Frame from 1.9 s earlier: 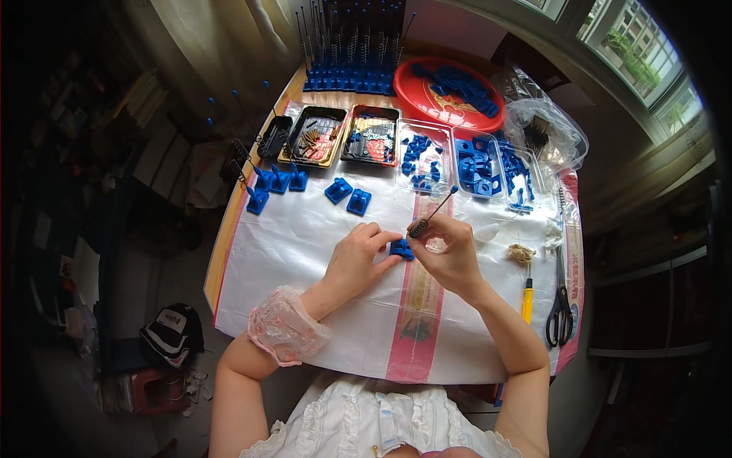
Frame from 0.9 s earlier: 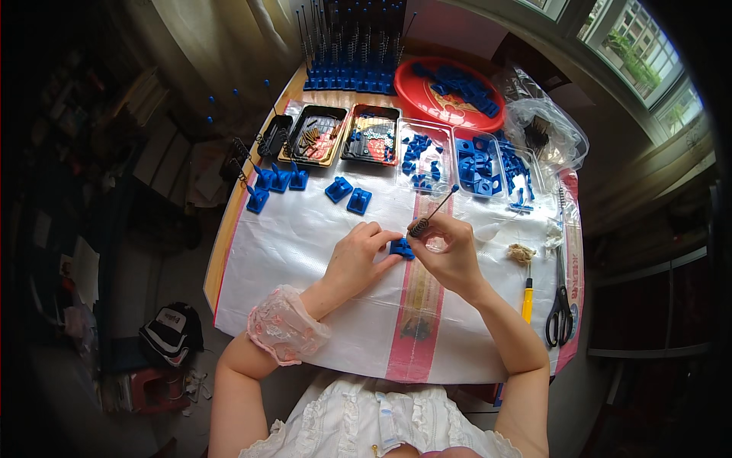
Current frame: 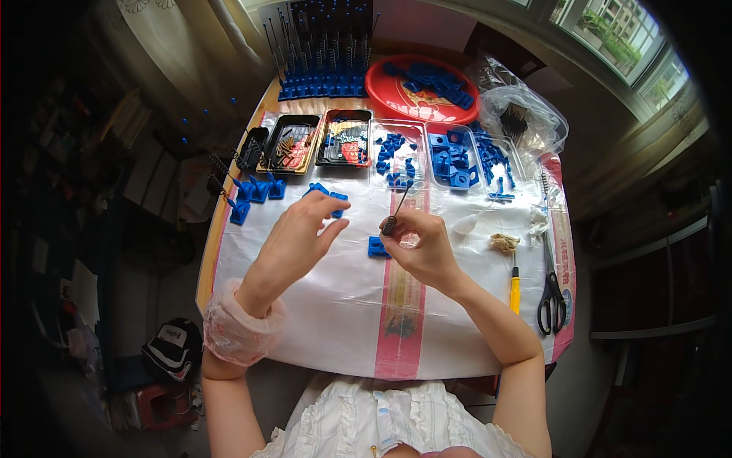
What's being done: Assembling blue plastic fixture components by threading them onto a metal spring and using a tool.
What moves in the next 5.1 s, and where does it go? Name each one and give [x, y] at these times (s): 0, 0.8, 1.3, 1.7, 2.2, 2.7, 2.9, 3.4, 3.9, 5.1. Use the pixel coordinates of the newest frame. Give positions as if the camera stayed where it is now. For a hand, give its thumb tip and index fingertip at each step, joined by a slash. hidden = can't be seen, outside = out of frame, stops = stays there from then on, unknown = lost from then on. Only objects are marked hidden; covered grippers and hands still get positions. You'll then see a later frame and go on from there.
left hand: [346, 219]/[349, 201] [390, 97]/[364, 88] [388, 99]/[364, 94] [402, 103]/[383, 102] [401, 103]/[382, 97] [404, 117]/[408, 95] [371, 205]/[384, 187] [384, 237]/[386, 206] [396, 240]/[389, 209] [389, 234]/[396, 213]

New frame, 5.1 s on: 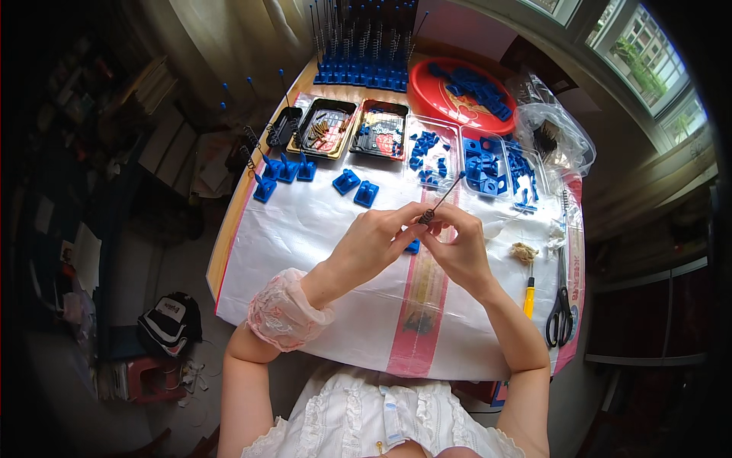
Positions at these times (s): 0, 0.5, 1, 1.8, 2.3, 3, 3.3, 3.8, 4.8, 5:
small white glue bottle: [491, 231] [491, 231] [491, 231] [491, 231] [491, 231] [514, 233] [540, 255] [522, 260] [489, 242] [486, 239]
left hand: [423, 230]/[432, 210] [419, 228]/[418, 218] stops
right hand: [417, 229]/[419, 218] [420, 232]/[421, 222] [417, 231]/[417, 227] [483, 217]/[481, 202] [520, 246]/[523, 233] [506, 239]/[513, 231] [538, 260]/[537, 245] [535, 253]/[521, 251] [493, 228]/[486, 235] [489, 225]/[483, 232]

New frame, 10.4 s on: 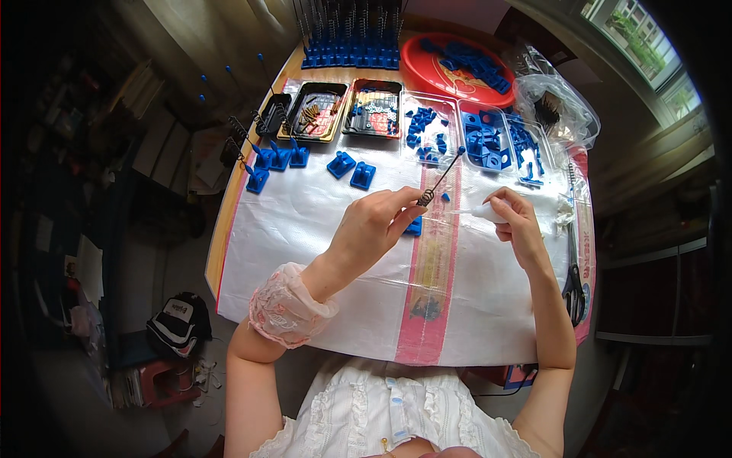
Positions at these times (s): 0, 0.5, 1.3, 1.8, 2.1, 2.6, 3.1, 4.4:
small white glue bottle: [489, 212] [492, 216] [491, 267] [483, 257] stops
right hand: [493, 198]/[487, 207] [495, 201]/[489, 209] [486, 274]/[493, 261] [477, 266]/[484, 252] stops

